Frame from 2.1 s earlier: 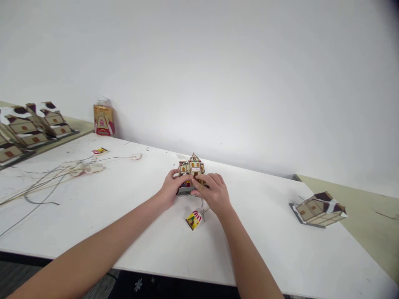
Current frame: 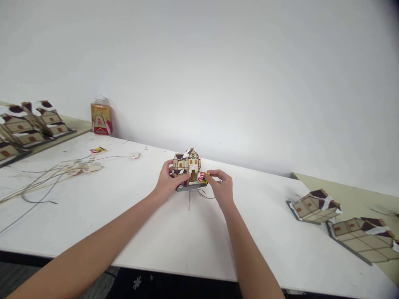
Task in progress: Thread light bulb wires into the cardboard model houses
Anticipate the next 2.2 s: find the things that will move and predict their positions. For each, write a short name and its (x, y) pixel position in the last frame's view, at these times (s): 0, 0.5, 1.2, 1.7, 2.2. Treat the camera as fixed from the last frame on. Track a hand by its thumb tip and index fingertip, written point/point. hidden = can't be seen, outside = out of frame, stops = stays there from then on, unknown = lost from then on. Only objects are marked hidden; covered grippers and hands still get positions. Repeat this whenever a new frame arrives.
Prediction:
striped awning light piece with wires: (203, 177) (199, 175) (193, 180) stops
right hand: (206, 174)/(207, 173) (204, 177)/(205, 181) (197, 182)/(198, 182) (193, 182)/(199, 182) (195, 184)/(195, 179)

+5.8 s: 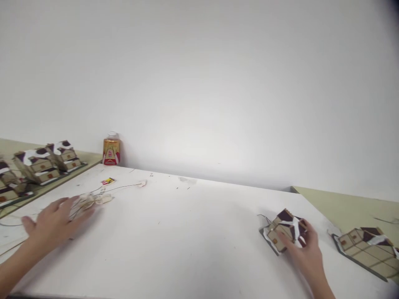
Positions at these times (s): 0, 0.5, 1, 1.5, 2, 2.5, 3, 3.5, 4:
cardboard model house with snowy roof: (286, 231) (249, 224) (229, 207) (234, 207) stops
striped awning light piece with wires: hidden hidden (191, 189) (197, 203) (227, 197) (231, 196) (240, 194) (222, 229) (236, 251)
striped awning light piece with wires: hidden hidden (201, 203) (185, 212) (163, 202) (126, 196) stops
left hand: (100, 203)/(92, 199) (133, 191)/(133, 193) (185, 184)/(185, 189) (190, 194)/(191, 197) (130, 180)/(128, 182) (115, 191)/(110, 178) (198, 204)/(195, 210) (192, 202)/(198, 197) (206, 228)/(214, 226)
right hand: (282, 230)/(306, 220) (253, 227)/(262, 202) (230, 194)/(232, 178) (200, 208)/(203, 200) (228, 201)/(232, 191) (232, 199)/(237, 193) (243, 198)/(247, 190) (231, 211)/(228, 204) (214, 212)/(208, 211)

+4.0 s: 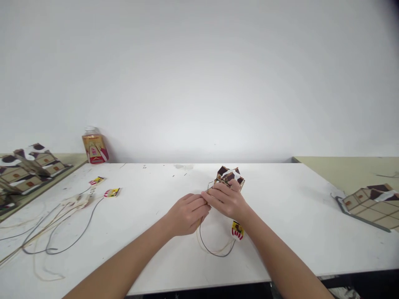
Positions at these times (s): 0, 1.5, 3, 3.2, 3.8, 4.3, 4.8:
cardboard model house with snowy roof: (229, 183) (202, 187) (196, 183) (196, 182) (193, 181) stops
left hand: (204, 212)/(213, 209) (200, 193)/(195, 190) (199, 191)/(192, 188) (199, 191)/(192, 187) (197, 188)/(190, 186) stops
right hand: (212, 195)/(204, 196) (233, 179)/(225, 168) (206, 193)/(206, 193) (206, 193)/(206, 192) (208, 202)/(207, 192) (216, 195)/(210, 192) (217, 189)/(208, 188)

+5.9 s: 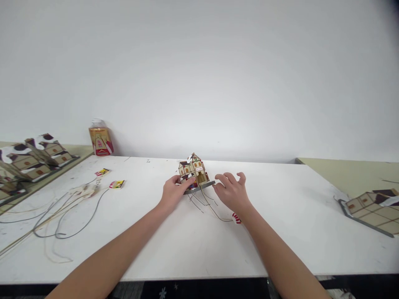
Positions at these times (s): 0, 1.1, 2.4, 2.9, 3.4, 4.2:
cardboard model house with snowy roof: hidden (191, 171) (194, 173) (196, 177) (195, 180) (196, 181)
striped awning light piece with wires: (237, 218) (200, 198) (210, 182) (209, 183) (206, 187) (203, 188)
right hand: (220, 183)/(221, 190) (221, 197)/(226, 196) (208, 188)/(209, 183) (205, 189)/(210, 179) (199, 194)/(208, 184) (205, 193)/(210, 180)

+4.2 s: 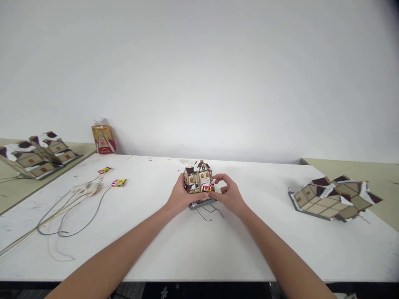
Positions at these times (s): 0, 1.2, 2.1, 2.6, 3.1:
cardboard model house with snowy roof: (199, 181) (202, 186) (143, 173) (53, 178) outside
striped awning light piece with wires: (206, 189) (208, 197) (153, 182) hidden hidden
left hand: (207, 194)/(195, 175) (208, 201)/(199, 176) (153, 184)/(136, 164) unknown
right hand: (209, 193)/(213, 180) (209, 197)/(211, 177) (220, 188)/(218, 170) (213, 191)/(210, 179) (212, 193)/(209, 185)

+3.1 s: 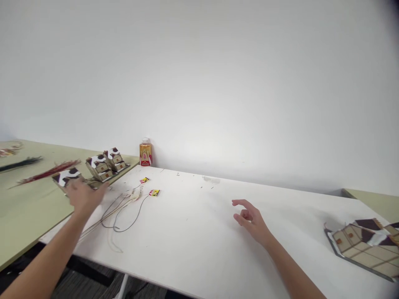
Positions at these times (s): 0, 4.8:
striped awning light piece with wires: (154, 193) (250, 241)
right hand: (236, 214)/(233, 205) (237, 217)/(237, 222)

